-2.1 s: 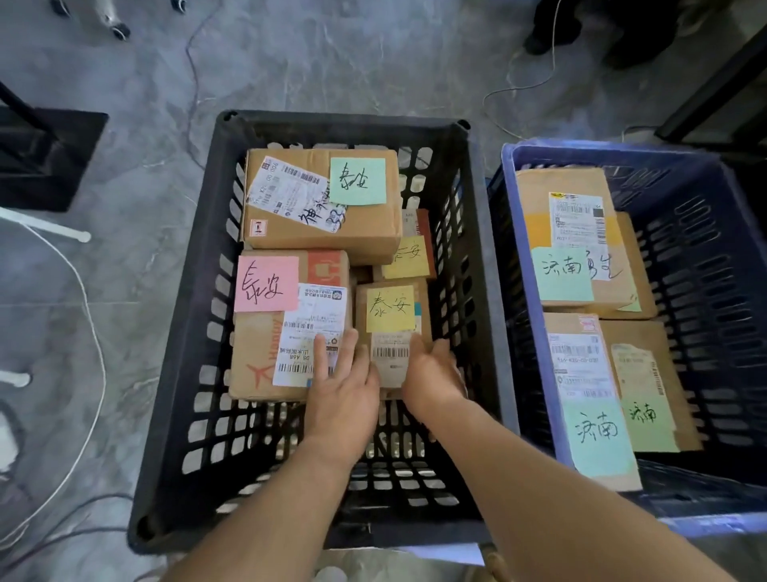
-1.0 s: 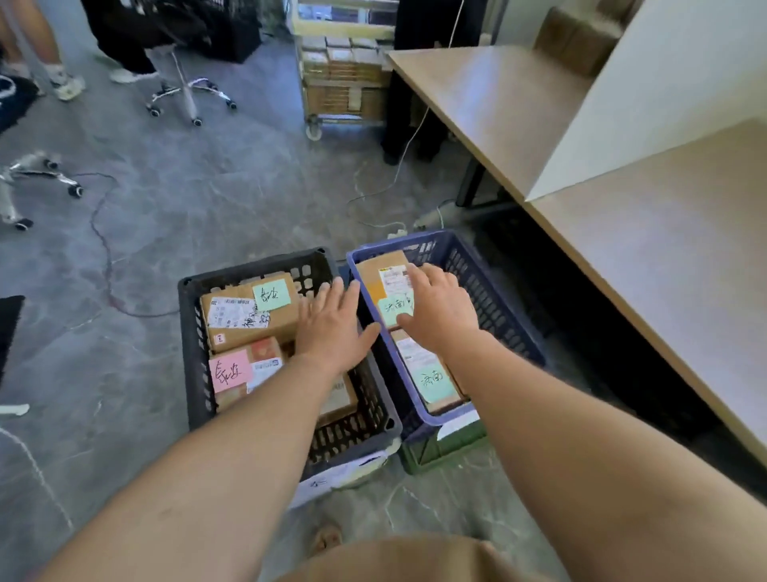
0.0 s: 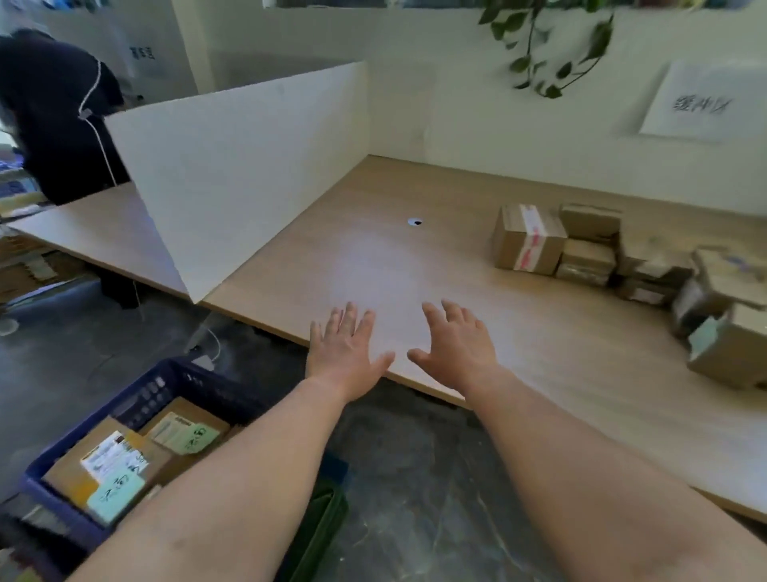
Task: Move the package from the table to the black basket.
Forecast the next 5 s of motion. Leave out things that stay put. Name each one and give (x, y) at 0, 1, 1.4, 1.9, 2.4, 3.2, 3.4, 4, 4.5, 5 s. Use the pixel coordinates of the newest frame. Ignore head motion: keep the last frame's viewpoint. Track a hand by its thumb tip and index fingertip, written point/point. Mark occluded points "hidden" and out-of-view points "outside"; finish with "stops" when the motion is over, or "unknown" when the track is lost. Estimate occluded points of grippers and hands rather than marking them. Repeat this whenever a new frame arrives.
small taped box with green note: (731, 346) (731, 346) (731, 346) (707, 328) (674, 335) (547, 320) (495, 324) (299, 360) (205, 415) (135, 396)
left hand: (391, 344)/(369, 300) (693, 344)/(679, 304) (762, 334)/(752, 303) (762, 317)/(703, 294) (717, 319)/(659, 294) (564, 281)/(536, 292) (492, 295)/(477, 305) (275, 379)/(233, 346) (153, 430)/(138, 427) (113, 414)/(94, 402)
right hand: (408, 344)/(425, 295) (719, 354)/(759, 322) outside outside/(754, 319) (759, 329)/(747, 346) (624, 276)/(615, 304) (554, 290)/(547, 303) (328, 345)/(326, 310) (222, 399)/(200, 365) (163, 360)/(160, 351)

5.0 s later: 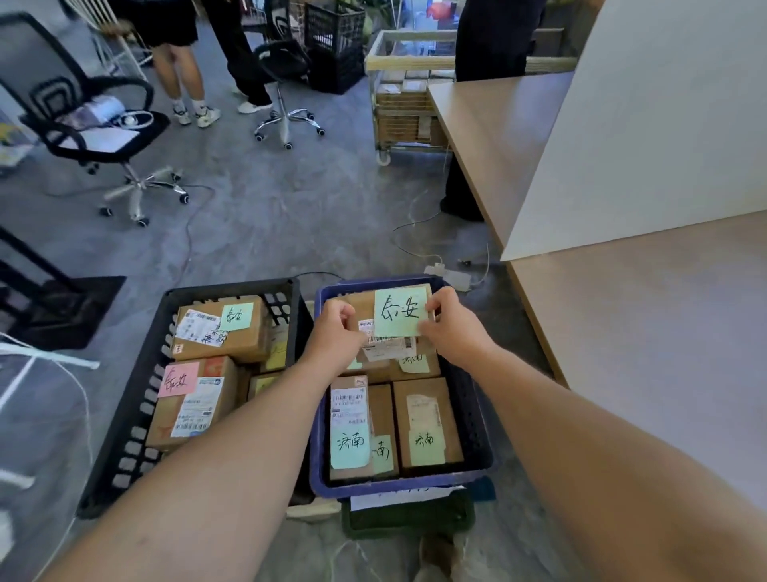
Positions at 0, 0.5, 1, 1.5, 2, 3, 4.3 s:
small taped box with green note: (386, 319) (355, 329) (264, 366) (195, 375) (186, 389) (256, 325) (210, 312)
left hand: (359, 336)/(356, 316) (336, 341)/(323, 317) (244, 387)/(233, 359) (173, 384)/(177, 353) (185, 409)/(161, 387) (245, 349)/(239, 317) (222, 331)/(220, 287)
right hand: (423, 319)/(427, 307) (392, 330)/(375, 287) (299, 371)/(291, 330) (213, 387)/(220, 348) (212, 397)/(218, 376) (272, 346)/(274, 329) (243, 332)/(256, 298)

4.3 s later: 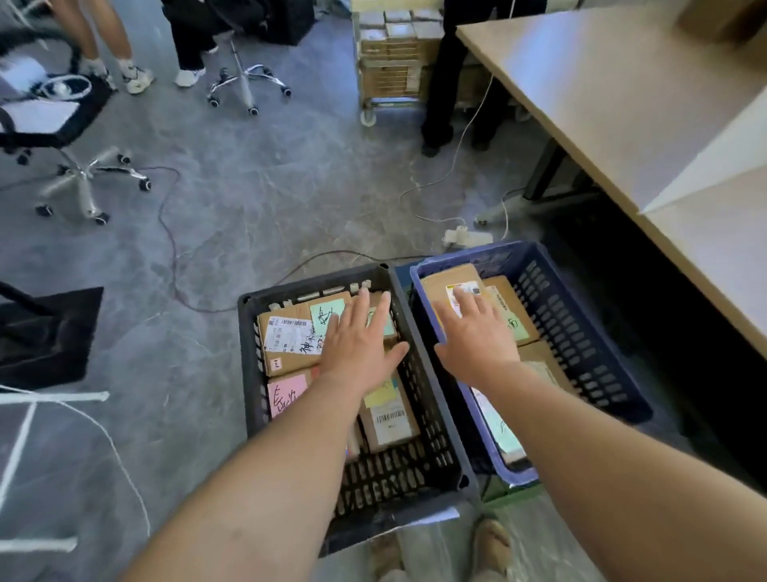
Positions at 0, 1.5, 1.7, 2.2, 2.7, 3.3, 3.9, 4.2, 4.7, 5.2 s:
left hand: (406, 337)/(383, 285) outside outside unknown
right hand: (439, 335)/(436, 293) outside unknown

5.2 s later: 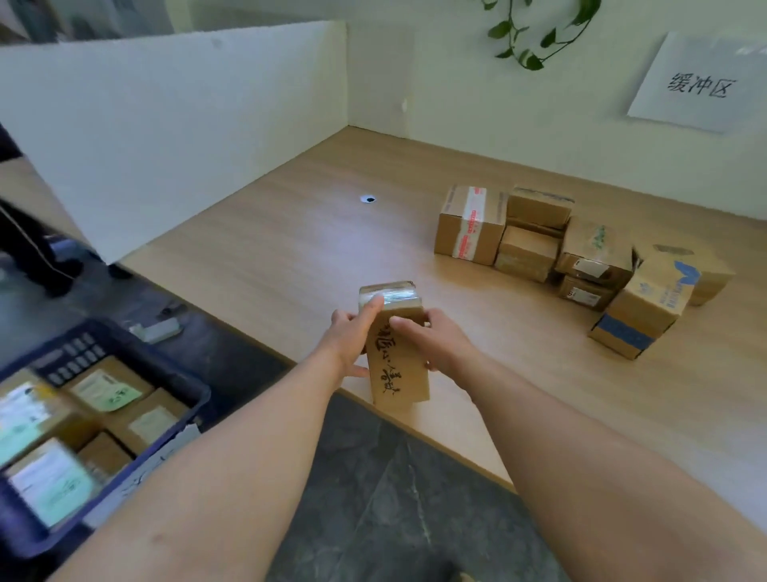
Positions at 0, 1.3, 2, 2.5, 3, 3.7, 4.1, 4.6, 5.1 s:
narrow taped box with yellow note and black lettering: (394, 344) (120, 326) outside outside outside outside outside stops
left hand: (381, 298)/(364, 312) (120, 352)/(47, 325) outside outside outside outside outside outside outside
right hand: (390, 315)/(406, 315) (139, 320)/(124, 284) outside outside outside outside outside outside outside

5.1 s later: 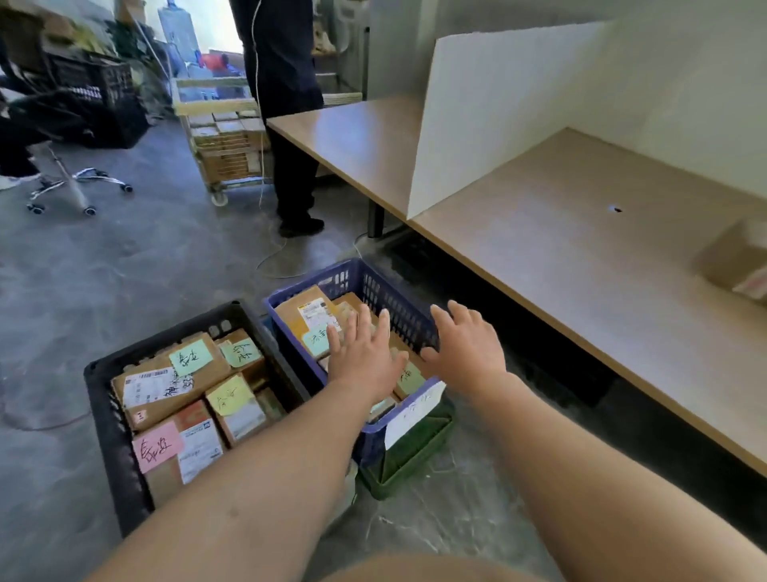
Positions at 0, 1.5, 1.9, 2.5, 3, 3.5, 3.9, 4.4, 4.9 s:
box with blue leaf print and blue tape: hidden outside outside outside outside outside outside (737, 343) (591, 325)
left hand: (404, 345)/(381, 302) outside outside outside outside outside outside outside/(734, 295) (619, 315)/(587, 281)
right hand: (419, 344)/(433, 298) outside outside outside outside outside outside outside (663, 310)/(660, 270)

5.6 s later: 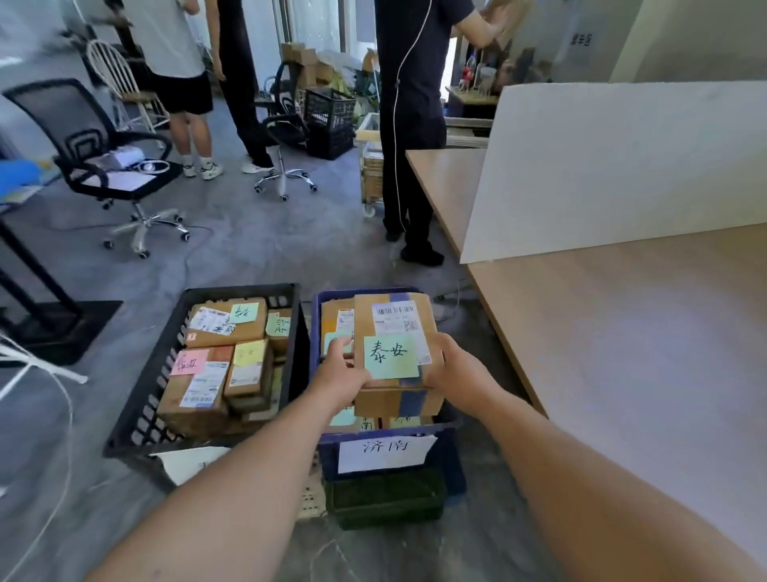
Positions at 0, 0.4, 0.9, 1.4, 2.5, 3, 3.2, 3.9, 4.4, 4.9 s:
box with blue leaf print and blue tape: (397, 352) (373, 310) (313, 321) (212, 361) (213, 376) (207, 376) (210, 377) (200, 382) (205, 414) (194, 433)
left hand: (369, 378)/(355, 342) (353, 353)/(335, 300) (300, 362)/(284, 322) (174, 398)/(173, 355) (181, 394)/(179, 382) (176, 392)/(144, 390) (179, 389)/(160, 394) (163, 386)/(135, 372) (165, 396)/(151, 376) (147, 421)/(135, 397)
right hand: (420, 367)/(426, 335) (394, 345)/(390, 305) (333, 345)/(321, 313) (218, 378)/(217, 352) (223, 387)/(231, 370) (225, 365)/(241, 344) (229, 341)/(239, 317) (226, 359)/(237, 339) (231, 377)/(242, 371) (225, 406)/(239, 395)

